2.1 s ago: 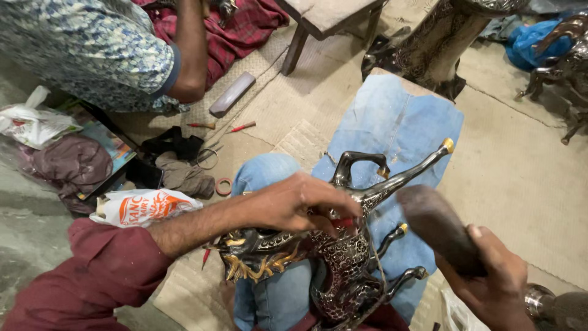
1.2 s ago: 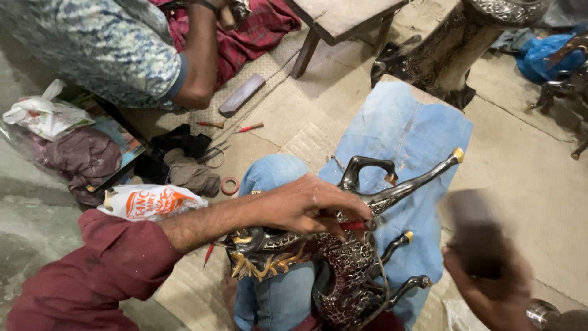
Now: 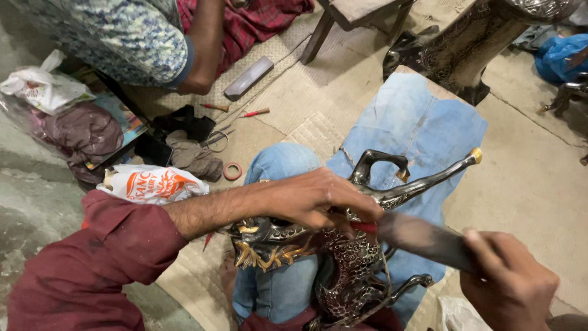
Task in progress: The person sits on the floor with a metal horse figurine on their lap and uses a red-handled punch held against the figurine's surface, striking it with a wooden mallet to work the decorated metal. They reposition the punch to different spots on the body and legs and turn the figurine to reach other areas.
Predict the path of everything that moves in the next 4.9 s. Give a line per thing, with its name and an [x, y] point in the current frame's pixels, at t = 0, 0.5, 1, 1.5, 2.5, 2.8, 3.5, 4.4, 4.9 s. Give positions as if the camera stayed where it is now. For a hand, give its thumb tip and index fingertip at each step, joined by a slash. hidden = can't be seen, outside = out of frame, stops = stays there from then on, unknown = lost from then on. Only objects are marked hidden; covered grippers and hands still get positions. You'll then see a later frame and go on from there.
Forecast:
red-handled metal punch: [364, 227] [368, 229] [367, 231] [365, 228] [358, 168] [351, 193] [346, 202] [349, 202] [352, 203]
dark wooden mallet: [432, 243] [500, 241] [472, 245] [447, 242] [493, 249] [488, 246] [431, 203] [416, 215] [461, 211]
left hand: [349, 232]/[386, 218] [345, 235]/[384, 223] [346, 236]/[387, 225] [348, 238]/[387, 221] [356, 192]/[374, 155] [348, 214]/[367, 180] [337, 217]/[361, 189] [338, 218]/[367, 185] [339, 218]/[369, 188]
right hand: [463, 260]/[475, 235] [477, 258]/[491, 231] [480, 265]/[499, 226] [500, 261]/[497, 230] [439, 226]/[525, 231] [428, 224]/[487, 214] [439, 238]/[477, 201] [444, 244]/[456, 203] [451, 240]/[456, 200]

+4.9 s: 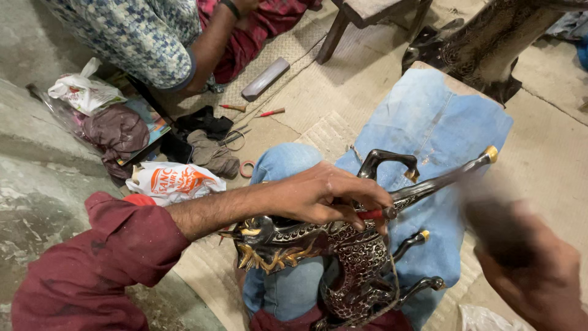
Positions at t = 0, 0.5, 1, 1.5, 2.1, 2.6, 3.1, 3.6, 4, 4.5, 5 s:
red-handled metal punch: [372, 214] [372, 212] [368, 214] [372, 203] [373, 207] [373, 200] [376, 205] [376, 205] [377, 206] stops
dark wooden mallet: [494, 221] [464, 221] [445, 223] [489, 208] [483, 211] [485, 205] [564, 204] [495, 198] [502, 196] [490, 212] [470, 220]
left hand: [359, 229]/[390, 199] [357, 221]/[390, 195] [358, 222]/[392, 199] [362, 220]/[389, 189] [362, 225]/[393, 193] [364, 218]/[392, 187] [367, 224]/[395, 193] [365, 224]/[396, 192] [365, 225]/[397, 196] [366, 221]/[402, 198] [365, 217]/[401, 198]
right hand: [483, 251]/[487, 209] [484, 248]/[502, 200] [496, 249]/[504, 203] [500, 238]/[538, 201] [483, 251]/[509, 193] [478, 239]/[525, 196] [490, 239]/[512, 228] [481, 244]/[507, 194] [488, 246]/[503, 200] [502, 245]/[522, 191] [508, 245]/[520, 197]

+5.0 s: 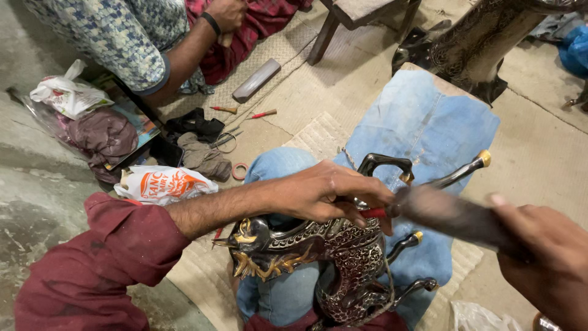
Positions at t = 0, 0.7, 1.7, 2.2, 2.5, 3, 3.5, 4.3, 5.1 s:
red-handled metal punch: [374, 212] [372, 205] [373, 199] [373, 200] [374, 199] [375, 202] [373, 203] [373, 193] [270, 126]
dark wooden mallet: [461, 221] [451, 207] [466, 194] [449, 202] [497, 183] [475, 202] [454, 210] [504, 169] [448, 292]
left hand: [361, 220]/[397, 201] [368, 222]/[390, 192] [366, 219]/[390, 184] [368, 218]/[393, 186] [364, 216]/[391, 186] [366, 215]/[394, 195] [365, 213]/[394, 191] [367, 214]/[383, 185] [277, 147]/[268, 119]
right hand: [498, 244]/[508, 198] [498, 249]/[501, 205] [487, 236]/[499, 181] [484, 234]/[493, 175] [496, 232]/[510, 171] [504, 234]/[509, 177] [505, 236]/[509, 175] [502, 228]/[497, 172] [423, 317]/[440, 276]

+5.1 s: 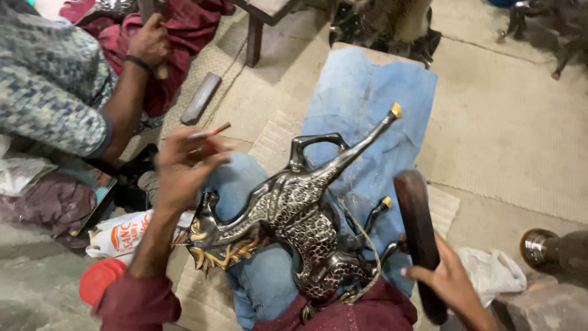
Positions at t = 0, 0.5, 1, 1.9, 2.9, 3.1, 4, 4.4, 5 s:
engraved metal horse figurine: [301, 219] [304, 222] [329, 207] [369, 185] stops
red-handled metal punch: [210, 140] [163, 190] [169, 145] [272, 95] [389, 144] [389, 144] [397, 150] stops
dark wooden mallet: [420, 241] [406, 258] [435, 257] [451, 286] [531, 210] [502, 182] [454, 158] [464, 153] [469, 154]
left hand: [223, 157]/[205, 134] [169, 180]/[132, 164] [163, 143]/[136, 116] [281, 97]/[278, 74] [387, 158]/[400, 132] [387, 156]/[401, 127] [390, 162]/[407, 138] [388, 163]/[405, 137] [386, 167]/[403, 140]
right hand: [405, 270]/[410, 229] [386, 291]/[393, 248] [398, 288]/[413, 256] [414, 310]/[432, 288] [478, 241]/[513, 233] [478, 223]/[528, 193] [471, 205]/[480, 158] [476, 202]/[486, 151] [475, 202]/[484, 146]

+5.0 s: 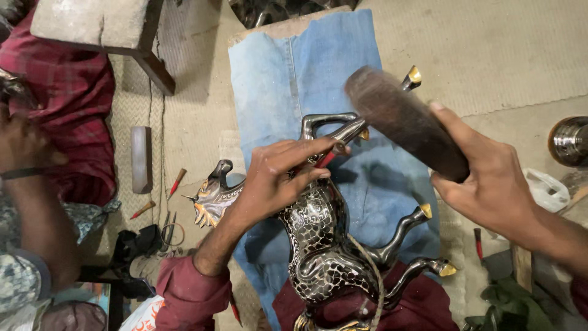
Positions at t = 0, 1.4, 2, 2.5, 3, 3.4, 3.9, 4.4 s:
red-handled metal punch: [327, 158] [329, 167] [302, 157] [312, 161] [312, 159] [312, 158] [313, 164] [317, 159]
dark wooden mallet: [407, 124] [401, 149] [506, 207] [488, 125] [399, 129] [477, 84] [371, 144] [400, 116]
left hand: [324, 179]/[327, 141] [309, 178]/[332, 156] [310, 172]/[303, 137] [319, 174]/[315, 138] [315, 175]/[317, 140] [316, 177]/[313, 137] [319, 179]/[317, 146] [319, 178]/[321, 139]
right hand: [436, 173]/[417, 114] [448, 178]/[432, 136] [447, 205]/[466, 206] [451, 188]/[498, 135] [432, 174]/[440, 113] [435, 163]/[447, 101] [431, 172]/[406, 107] [446, 176]/[413, 113]

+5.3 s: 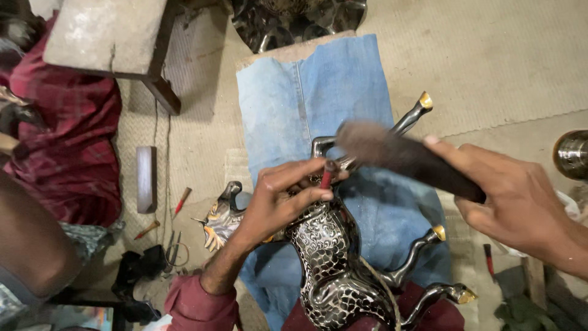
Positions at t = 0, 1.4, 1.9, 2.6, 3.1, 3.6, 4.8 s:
red-handled metal punch: [327, 177] [330, 195] [301, 183] [311, 188] [311, 188] [313, 188] [314, 195]
dark wooden mallet: [409, 159] [406, 179] [406, 156] [372, 165] [367, 161] [380, 141] [380, 169]
left hand: [329, 195]/[332, 159] [335, 204]/[339, 183] [311, 197]/[301, 170] [317, 205]/[308, 168] [318, 204]/[311, 168] [317, 206]/[316, 171] [321, 209]/[321, 177]
right hand: [468, 194]/[436, 141] [467, 199]/[456, 158] [454, 190]/[438, 135] [448, 181]/[398, 146] [449, 182]/[390, 137] [449, 187]/[396, 128] [460, 181]/[414, 132]

